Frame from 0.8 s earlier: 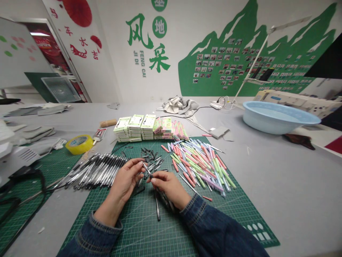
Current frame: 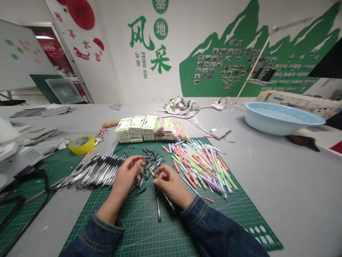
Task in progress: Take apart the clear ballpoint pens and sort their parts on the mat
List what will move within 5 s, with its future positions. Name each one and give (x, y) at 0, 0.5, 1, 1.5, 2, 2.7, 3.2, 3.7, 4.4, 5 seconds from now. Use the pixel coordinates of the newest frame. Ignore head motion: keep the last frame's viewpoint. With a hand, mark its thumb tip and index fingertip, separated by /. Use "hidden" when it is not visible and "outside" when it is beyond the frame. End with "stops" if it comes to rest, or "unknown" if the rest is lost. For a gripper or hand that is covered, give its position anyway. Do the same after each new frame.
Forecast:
clear ballpoint pen: (163, 191) (167, 194) (167, 203) stops
clear ballpoint pen: hidden hidden (130, 168) (157, 184) (160, 190) (162, 190) (163, 190) (163, 188) hidden hidden
pen cap with black clip: (152, 173) (161, 177) hidden hidden hidden hidden hidden hidden hidden hidden
pen cap with black clip: (142, 191) (142, 191) (142, 191) (142, 191) (141, 181) (148, 173) (152, 173) (158, 176) hidden hidden
pen cap with black clip: hidden hidden hidden hidden hidden hidden hidden (141, 183) (143, 175) (152, 180)
left hand: (141, 162)/(141, 160) (125, 169)/(122, 171) (132, 166)/(130, 169) (149, 181)/(149, 180) (145, 171)/(145, 168) (148, 167)/(148, 163) (150, 169)/(151, 165) (142, 178)/(140, 179) (144, 176)/(143, 179) (152, 181)/(151, 181)
right hand: (154, 181)/(157, 175) (166, 182)/(166, 174) (162, 178)/(164, 173) (160, 171)/(163, 176) (156, 176)/(154, 178) (154, 180)/(151, 184) (155, 178)/(154, 182) (159, 183)/(159, 173) (161, 181)/(159, 176) (155, 182)/(153, 181)

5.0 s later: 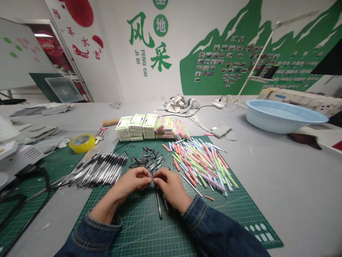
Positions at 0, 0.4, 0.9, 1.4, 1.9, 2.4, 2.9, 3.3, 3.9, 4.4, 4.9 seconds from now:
clear ballpoint pen: hidden hidden hidden (121, 165) (142, 174) (159, 181) (162, 188) (162, 189) (163, 189) (172, 184) hidden
pen cap with black clip: (152, 178) (151, 181) (151, 179) (154, 178) (155, 172) (156, 172) (143, 164) (150, 171) (152, 173) (167, 172) hidden
left hand: (152, 179)/(151, 179) (129, 164)/(128, 166) (122, 167)/(118, 170) (124, 168)/(119, 172) (148, 168)/(146, 170) (155, 172)/(154, 168) (141, 160)/(141, 159) (148, 165)/(148, 165) (149, 166)/(150, 166) (123, 167)/(120, 170) unknown
right hand: (155, 180)/(153, 179) (156, 180)/(155, 179) (156, 178)/(154, 174) (156, 176)/(156, 176) (157, 173)/(157, 173) (160, 170)/(160, 171) (156, 179)/(158, 173) (155, 179)/(158, 173) (155, 179)/(158, 172) (175, 174)/(172, 169) (171, 173)/(171, 172)

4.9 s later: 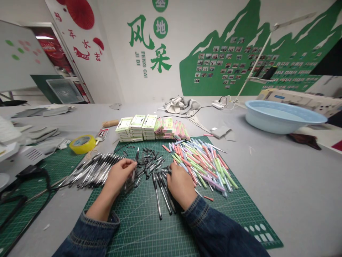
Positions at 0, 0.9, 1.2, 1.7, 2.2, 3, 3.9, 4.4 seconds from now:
clear ballpoint pen: hidden hidden hidden hidden hidden hidden (128, 163) (157, 184)
pen cap with black clip: hidden (137, 183) (139, 181) (145, 172) (148, 172) (152, 173) hidden hidden
right hand: (171, 174)/(171, 172) (161, 170)/(162, 174) (161, 171)/(162, 174) (157, 177)/(155, 174) (157, 178)/(154, 175) (160, 177)/(158, 178) (165, 173)/(165, 171) (161, 169)/(162, 172)

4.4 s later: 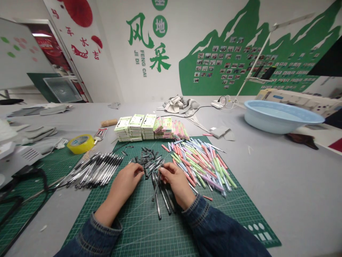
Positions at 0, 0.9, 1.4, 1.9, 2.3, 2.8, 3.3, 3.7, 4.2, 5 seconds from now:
clear ballpoint pen: (157, 184) (161, 191) (162, 190) (163, 190) (172, 185) hidden hidden hidden hidden hidden
clear ballpoint pen: hidden hidden hidden hidden hidden (120, 165) (120, 163) (148, 173) (161, 186) (159, 193)
pen cap with black clip: (144, 171) (146, 166) (151, 172) (152, 171) (168, 169) hidden hidden hidden hidden hidden
pen cap with black clip: hidden hidden hidden hidden hidden hidden hidden hidden (138, 170) (146, 165)
left hand: (145, 173)/(146, 174) (144, 165)/(144, 159) (150, 170)/(150, 166) (148, 167)/(150, 161) (123, 168)/(122, 170) (123, 169)/(120, 171) (124, 164)/(122, 168) (150, 171)/(149, 173) (138, 170)/(139, 169) (144, 164)/(145, 160)
right hand: (161, 169)/(162, 172) (152, 180)/(152, 181) (151, 180)/(155, 179) (155, 176)/(157, 175) (174, 172)/(174, 172) (173, 172)/(174, 168) (172, 173)/(173, 170) (164, 170)/(162, 168) (158, 171)/(160, 177) (150, 181)/(148, 181)

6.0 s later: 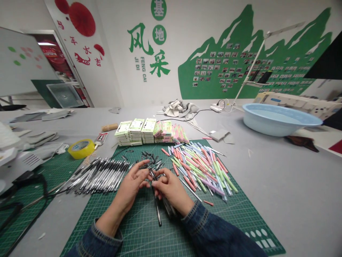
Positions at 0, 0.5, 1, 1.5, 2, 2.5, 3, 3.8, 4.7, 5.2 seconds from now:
clear ballpoint pen: (162, 194) (174, 187) hidden hidden hidden hidden hidden hidden hidden hidden
clear ballpoint pen: hidden hidden (124, 171) (156, 187) (157, 189) (163, 192) (162, 193) (161, 192) (173, 188) hidden
pen cap with black clip: hidden hidden hidden hidden (144, 174) (148, 171) (148, 172) (150, 177) hidden hidden
left hand: (147, 170)/(148, 163) (124, 174)/(122, 174) (125, 172)/(123, 175) (156, 182)/(155, 185) (146, 177)/(143, 178) (145, 172)/(145, 169) (144, 170)/(147, 168) (144, 170)/(148, 166) (123, 175)/(120, 179) (125, 171)/(122, 174)
right hand: (153, 182)/(156, 177) (174, 178)/(174, 173) (172, 174)/(172, 172) (158, 176)/(159, 178) (158, 176)/(159, 178) (157, 180)/(156, 181) (155, 183)/(154, 183) (155, 183)/(155, 185) (173, 176)/(173, 173) (177, 175)/(175, 172)

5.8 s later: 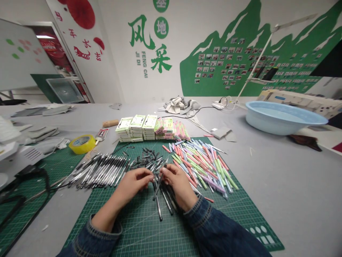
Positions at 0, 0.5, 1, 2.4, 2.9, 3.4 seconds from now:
clear ballpoint pen: (158, 185) (162, 186) (165, 189) (172, 182) hidden hidden
clear ballpoint pen: hidden hidden hidden hidden (131, 176) (151, 178)
pen cap with black clip: hidden (132, 184) (139, 170) (164, 170) hidden hidden
left hand: (152, 177)/(152, 178) (129, 190)/(129, 189) (141, 167)/(140, 162) (134, 164)/(133, 162) (133, 181)/(132, 183) (150, 175)/(151, 171)
right hand: (162, 169)/(163, 175) (161, 170)/(163, 175) (157, 175)/(153, 178) (165, 174)/(164, 169) (180, 174)/(179, 169) (156, 182)/(154, 179)

